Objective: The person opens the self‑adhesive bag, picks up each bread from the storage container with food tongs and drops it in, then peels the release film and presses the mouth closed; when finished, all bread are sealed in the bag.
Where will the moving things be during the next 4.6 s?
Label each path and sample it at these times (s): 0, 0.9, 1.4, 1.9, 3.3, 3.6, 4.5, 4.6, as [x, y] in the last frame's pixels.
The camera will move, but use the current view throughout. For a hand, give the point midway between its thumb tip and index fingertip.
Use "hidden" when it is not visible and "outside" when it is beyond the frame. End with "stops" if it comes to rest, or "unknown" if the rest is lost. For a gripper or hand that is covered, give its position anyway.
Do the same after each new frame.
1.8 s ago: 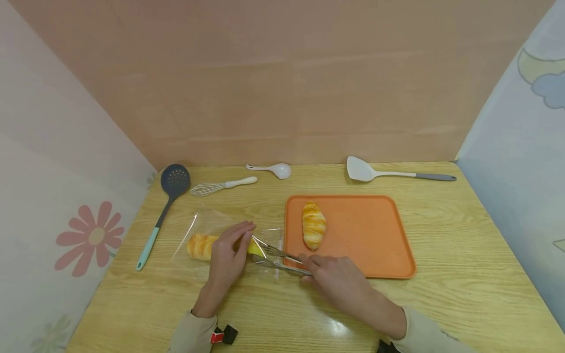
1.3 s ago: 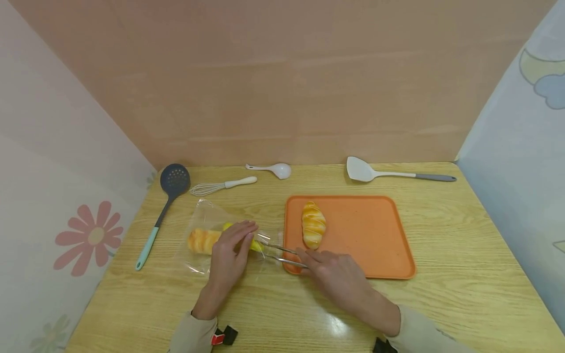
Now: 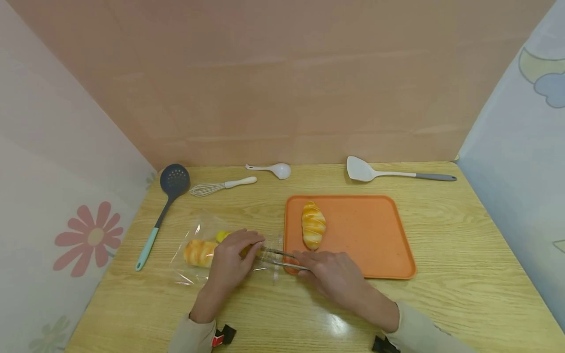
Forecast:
left hand: [267, 244] [264, 239] [269, 244] [259, 235] [267, 243] stops
right hand: [298, 269] [291, 265] [292, 262] [296, 262] [287, 262] stops

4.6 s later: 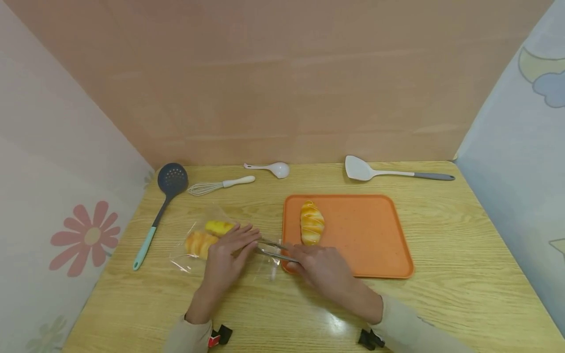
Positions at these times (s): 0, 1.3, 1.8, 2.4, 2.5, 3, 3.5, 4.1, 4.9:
metal food tongs: [279, 251] [287, 256] [300, 251] [318, 254] [329, 252] [361, 240] [365, 245] [357, 256] [327, 261]
striped croissant: [312, 224] [312, 224] [312, 224] [312, 224] [312, 224] [312, 224] [310, 226] [300, 238] [274, 248]
left hand: [262, 241] [253, 236] [249, 231] [249, 230] [250, 231] [252, 229] [254, 222] [253, 228] [258, 234]
right hand: [288, 261] [289, 262] [295, 254] [320, 257] [328, 254] [366, 246] [369, 251] [362, 258] [332, 265]

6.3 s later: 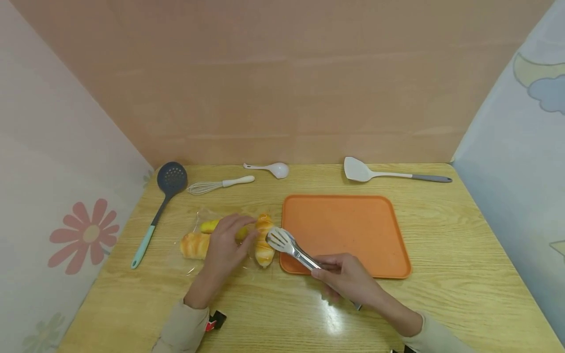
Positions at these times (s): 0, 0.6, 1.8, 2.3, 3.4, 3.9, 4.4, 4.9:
metal food tongs: [311, 265] [312, 263] [312, 263] [308, 267] [315, 267] [331, 259] [362, 248] [405, 235]
left hand: [259, 230] [258, 227] [263, 223] [266, 227] [267, 226] [268, 226] [271, 230] [270, 235]
right hand: [315, 270] [316, 269] [313, 269] [310, 274] [317, 273] [337, 265] [374, 252] [419, 241]

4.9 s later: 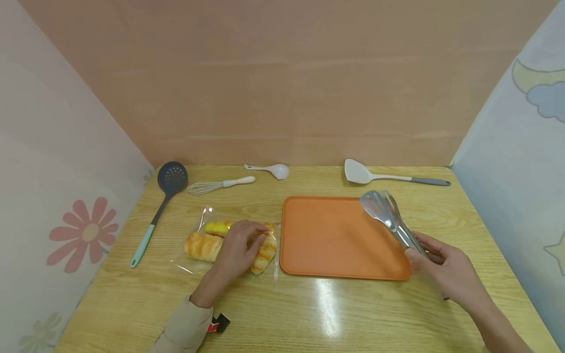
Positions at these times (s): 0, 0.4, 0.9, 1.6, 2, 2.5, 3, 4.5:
metal food tongs: [404, 237] [433, 235] [449, 238] [453, 242] stops
left hand: [270, 236] [270, 238] [271, 234] [266, 220] [271, 225] [272, 226] [263, 217] [250, 209]
right hand: [418, 243] [445, 240] [463, 242] [464, 243] [467, 238] [466, 230] [467, 229] [282, 266]

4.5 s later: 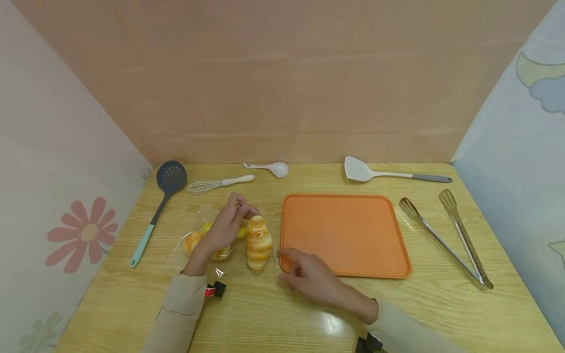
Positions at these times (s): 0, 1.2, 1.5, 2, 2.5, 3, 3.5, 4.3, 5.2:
clear self-adhesive plastic bag: [227, 244] [251, 237] [255, 226] [252, 228] [246, 224] [246, 219] [243, 231] [247, 229] [249, 229]
striped croissant: [259, 243] [258, 229] [257, 235] [252, 237] [246, 229] [250, 222] [245, 228] [249, 224] [255, 229]
oblong ridged bread roll: [199, 244] [244, 259] hidden hidden hidden [255, 241] [246, 255] [252, 252] [257, 256]
small yellow bread: [211, 227] [236, 236] [255, 215] [252, 217] [243, 212] [235, 229] [226, 248] [232, 248] [236, 253]
left hand: [249, 209] [231, 197] [219, 196] [204, 196] [195, 196] [194, 192] [192, 190] [202, 191] [201, 197]
right hand: [281, 266] [292, 225] [291, 210] [279, 209] [271, 221] [276, 212] [276, 217] [284, 197] [291, 195]

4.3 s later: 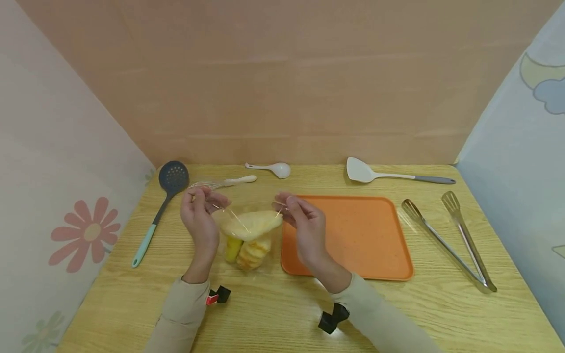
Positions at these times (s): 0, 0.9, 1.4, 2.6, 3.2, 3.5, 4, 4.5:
clear self-adhesive plastic bag: [249, 229] [250, 230] [251, 233] [255, 244] [256, 250] [257, 248] [257, 247] [256, 244]
striped croissant: [251, 225] [257, 230] [254, 229] [270, 230] [268, 231] [267, 231] stops
oblong ridged bread roll: [253, 253] [258, 257] [255, 258] [255, 260] [252, 265] [251, 263] stops
left hand: [204, 192] [203, 198] [197, 186] [281, 204] [272, 212] [268, 210] [266, 202] [270, 207]
right hand: [285, 198] [293, 195] [289, 197] [280, 211] [273, 219] [272, 219] [274, 217] [276, 214]

